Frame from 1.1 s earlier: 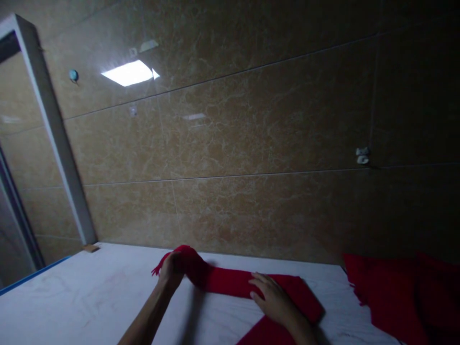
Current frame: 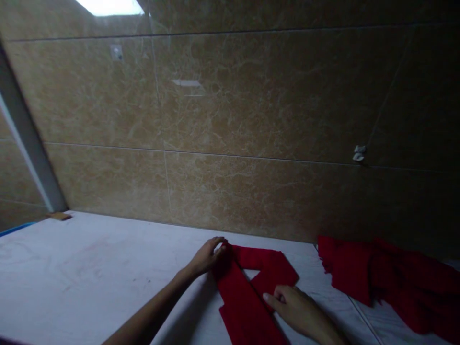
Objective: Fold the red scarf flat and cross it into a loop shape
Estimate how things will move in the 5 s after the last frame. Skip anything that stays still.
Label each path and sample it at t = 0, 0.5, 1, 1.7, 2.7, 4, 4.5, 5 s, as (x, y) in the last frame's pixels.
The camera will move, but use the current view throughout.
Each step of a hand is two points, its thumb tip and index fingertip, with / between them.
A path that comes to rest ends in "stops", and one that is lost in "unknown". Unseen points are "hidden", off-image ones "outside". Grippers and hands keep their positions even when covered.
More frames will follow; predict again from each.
left hand: (224, 248)/(228, 244) (230, 256)/(237, 252) (230, 255)/(237, 253) (232, 247)/(233, 254) (230, 252)/(217, 256) (232, 258)/(235, 261) (230, 336)/(253, 281) (223, 246)/(233, 246)
right hand: (263, 291)/(273, 304) (248, 316)/(251, 308) (257, 340)/(253, 329) outside/(248, 329) (249, 321)/(248, 318) (253, 335)/(255, 330) (246, 302)/(246, 299) (278, 330)/(267, 316)

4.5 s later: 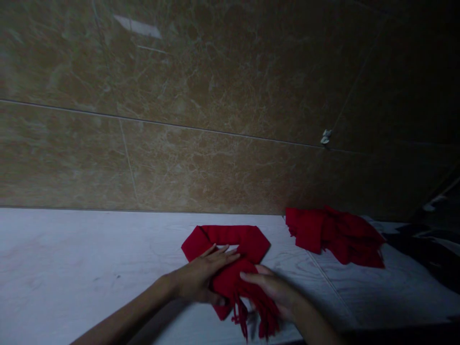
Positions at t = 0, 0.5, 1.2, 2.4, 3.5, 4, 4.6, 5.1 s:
red fringed scarf: (234, 270) (232, 263) (231, 262) (227, 257) (233, 259) stops
left hand: (220, 306)/(238, 254) (205, 227)/(214, 226) (220, 238)/(226, 241) (213, 230)/(219, 232) (230, 259)/(230, 261) (229, 256)/(220, 244) (232, 263)/(232, 257) (229, 254)/(227, 257)
right hand: (235, 274)/(231, 271) (263, 289)/(250, 280) (245, 284)/(243, 278) unknown

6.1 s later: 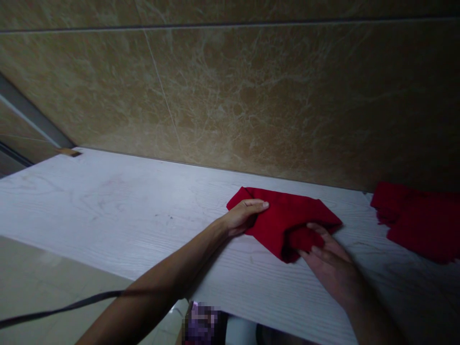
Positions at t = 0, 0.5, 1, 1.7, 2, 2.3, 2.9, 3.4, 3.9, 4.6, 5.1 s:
red fringed scarf: (282, 220) (290, 230) (289, 242) (284, 235) (285, 237) (284, 242) (286, 247) (286, 251) (286, 254) stops
left hand: (269, 206)/(271, 211) (271, 207)/(272, 211) (272, 209)/(271, 212) (272, 211)/(272, 214) (273, 211)/(272, 215) (274, 212)/(272, 215) (275, 215)/(273, 218) (287, 233)/(281, 232) (276, 232)/(267, 232) (286, 241)/(275, 245) (285, 241)/(271, 242)

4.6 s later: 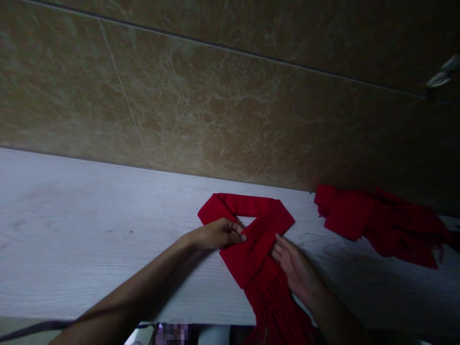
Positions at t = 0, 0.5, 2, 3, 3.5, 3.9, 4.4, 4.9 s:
left hand: (252, 240)/(243, 246) (251, 240)/(240, 244) (252, 240)/(236, 247) (251, 240)/(239, 246) (250, 254)/(243, 248) (251, 241)/(243, 244) (255, 249)/(262, 233) (219, 190)/(210, 198)
right hand: (271, 235)/(266, 234) (282, 232)/(283, 227) (290, 219)/(283, 208) (291, 228)/(286, 222) (296, 221)/(288, 220) (299, 218)/(294, 219) (270, 210)/(269, 199) (282, 197)/(280, 204)

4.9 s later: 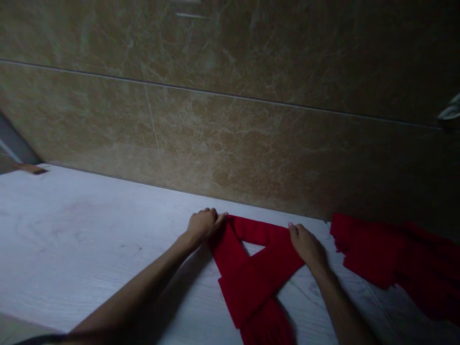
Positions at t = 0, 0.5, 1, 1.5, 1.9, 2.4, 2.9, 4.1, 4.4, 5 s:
left hand: (225, 213)/(216, 219) (230, 220)/(228, 216) (234, 221)/(220, 226) (231, 213)/(215, 222) (228, 216)/(225, 218) (236, 236)/(242, 224) (238, 236)/(242, 222) (239, 235)/(241, 220) (239, 235)/(241, 220) (224, 214)/(213, 219)
right hand: (290, 224)/(290, 232) (285, 221)/(291, 234) (283, 224)/(288, 235) (280, 225)/(287, 235) (283, 223)/(289, 231) (266, 236)/(263, 223) (264, 235)/(263, 222) (264, 234)/(262, 221) (263, 234)/(263, 221) (284, 221)/(287, 230)

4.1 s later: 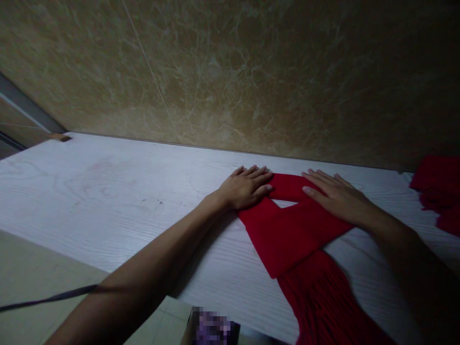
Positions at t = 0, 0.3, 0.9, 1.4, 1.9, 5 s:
red fringed scarf: (298, 241) (299, 242) (293, 238) (288, 227) (285, 220) (286, 225)
left hand: (272, 189)/(273, 174) (272, 189)/(273, 174) (250, 167)/(236, 174) (246, 153)/(237, 169) (257, 171)/(256, 160) (271, 188)/(272, 191)
right hand: (304, 189)/(300, 176) (303, 190)/(300, 176) (337, 171)/(336, 185) (347, 159)/(346, 179) (325, 174)/(322, 166) (359, 280)/(312, 242)

